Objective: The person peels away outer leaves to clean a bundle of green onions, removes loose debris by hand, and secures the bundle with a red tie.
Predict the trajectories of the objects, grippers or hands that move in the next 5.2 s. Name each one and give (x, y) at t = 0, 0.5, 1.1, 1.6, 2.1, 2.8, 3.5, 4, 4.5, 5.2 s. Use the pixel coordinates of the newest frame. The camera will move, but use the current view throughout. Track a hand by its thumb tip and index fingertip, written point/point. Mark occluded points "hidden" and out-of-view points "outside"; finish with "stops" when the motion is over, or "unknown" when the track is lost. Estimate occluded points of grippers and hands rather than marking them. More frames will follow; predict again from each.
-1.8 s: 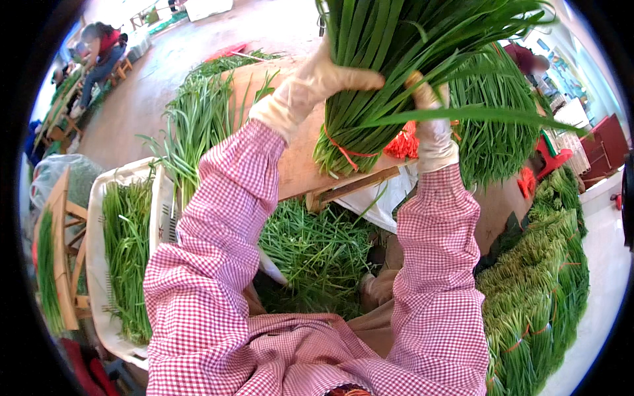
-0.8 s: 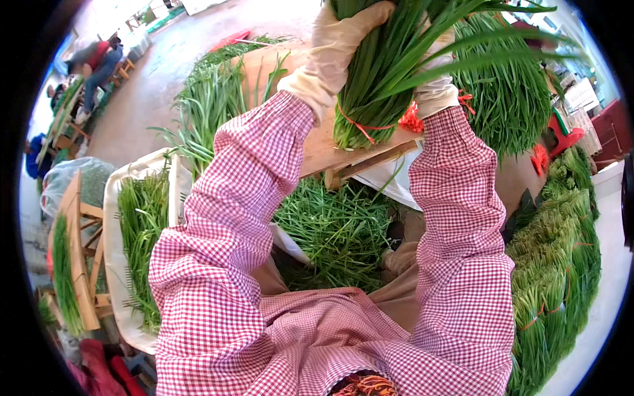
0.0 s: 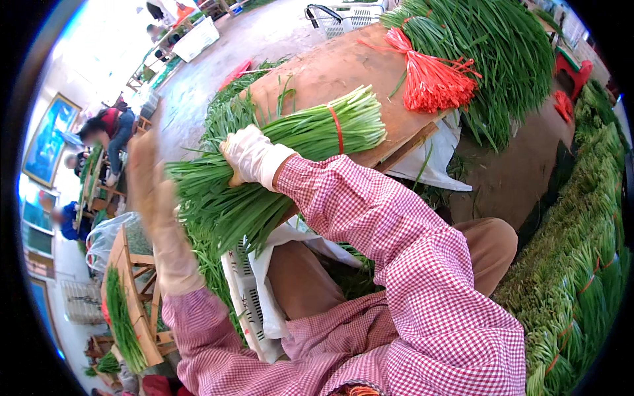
bundle of green onions with a red tie: (272, 156) (286, 149) (279, 160) (276, 163) (278, 159) (275, 156) (273, 151) (273, 150) (276, 149) (272, 160)
left hand: (171, 183)/(139, 142) (338, 150)/(336, 87) (348, 152)/(339, 93) (332, 164)/(332, 101) (337, 165)/(331, 99) (334, 148)/(320, 94) (330, 159)/(317, 98) (333, 159)/(327, 97) (341, 148)/(333, 93) (336, 147)/(327, 99)
right hand: (236, 184)/(231, 150) (396, 84)/(378, 80) (371, 95)/(361, 81) (364, 155)/(357, 162) (345, 155)/(345, 169) (360, 152)/(358, 159) (335, 150)/(329, 161) (336, 155)/(336, 156) (347, 156)/(349, 168) (336, 103)/(329, 112)

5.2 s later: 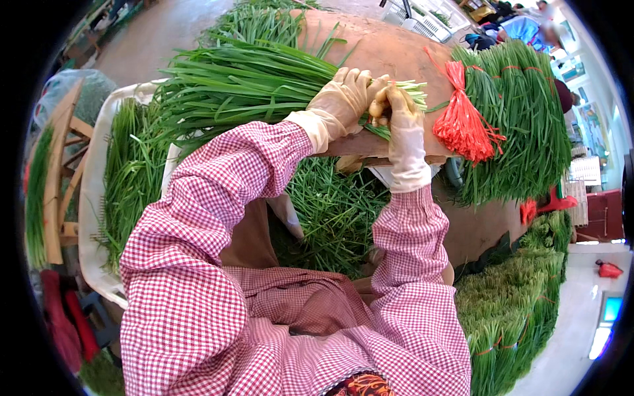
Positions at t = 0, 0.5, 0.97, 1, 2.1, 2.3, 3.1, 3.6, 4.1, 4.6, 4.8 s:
bundle of green onions with a red tie: (287, 91) (296, 74) outside outside (391, 136) (339, 161) (326, 182) (316, 194) (325, 200) stops
left hand: (354, 119)/(381, 76) (349, 110)/(376, 51) unknown
right hand: (399, 89)/(384, 90) (346, 220)/(338, 210) (472, 217)/(471, 189) (492, 218)/(495, 180) (394, 250)/(436, 217) (378, 257)/(405, 227) (369, 178)/(382, 164) (420, 215)/(427, 209) (375, 98)/(392, 73) (385, 103)/(401, 87) (403, 83)/(412, 71)

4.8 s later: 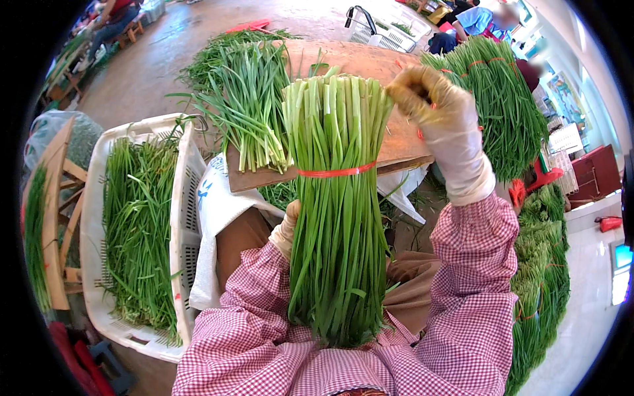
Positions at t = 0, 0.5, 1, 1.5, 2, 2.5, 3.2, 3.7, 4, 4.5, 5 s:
bundle of green onions with a red tie: (337, 214) (344, 205) (353, 209) (354, 211) (350, 209) (351, 207) (350, 208) (354, 211) (353, 207) (355, 210) (355, 214)
left hand: (301, 197)/(339, 196) (305, 192)/(341, 190) (321, 191)/(350, 192) (326, 196)/(352, 196) (324, 194)/(351, 192) (330, 192)/(353, 187) (333, 190)/(350, 175) (337, 192)/(352, 177) (334, 192)/(353, 183) (337, 192)/(356, 186) (342, 192)/(360, 183)
right hand: (393, 94)/(398, 83) (449, 165)/(450, 146) (386, 80)/(388, 80) (374, 93)/(372, 87) (391, 95)/(391, 80) (380, 130)/(382, 110) (411, 109)/(410, 97) (387, 127)/(389, 116) (387, 107)/(387, 105) (518, 98)/(514, 89) (402, 73)/(392, 82)

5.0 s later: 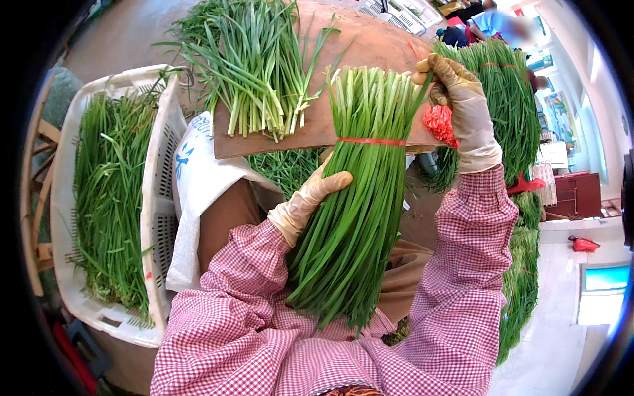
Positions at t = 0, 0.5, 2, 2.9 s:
bundle of green onions with a red tie: (357, 198) (354, 194) (331, 152) (341, 153)
left hand: (348, 173)/(363, 164) (341, 173)/(359, 170) (282, 64)/(337, 59) (297, 48)/(330, 42)
right hand: (437, 58)/(420, 65) (517, 136)/(511, 127) (387, 252)/(386, 243) (406, 235)/(407, 231)

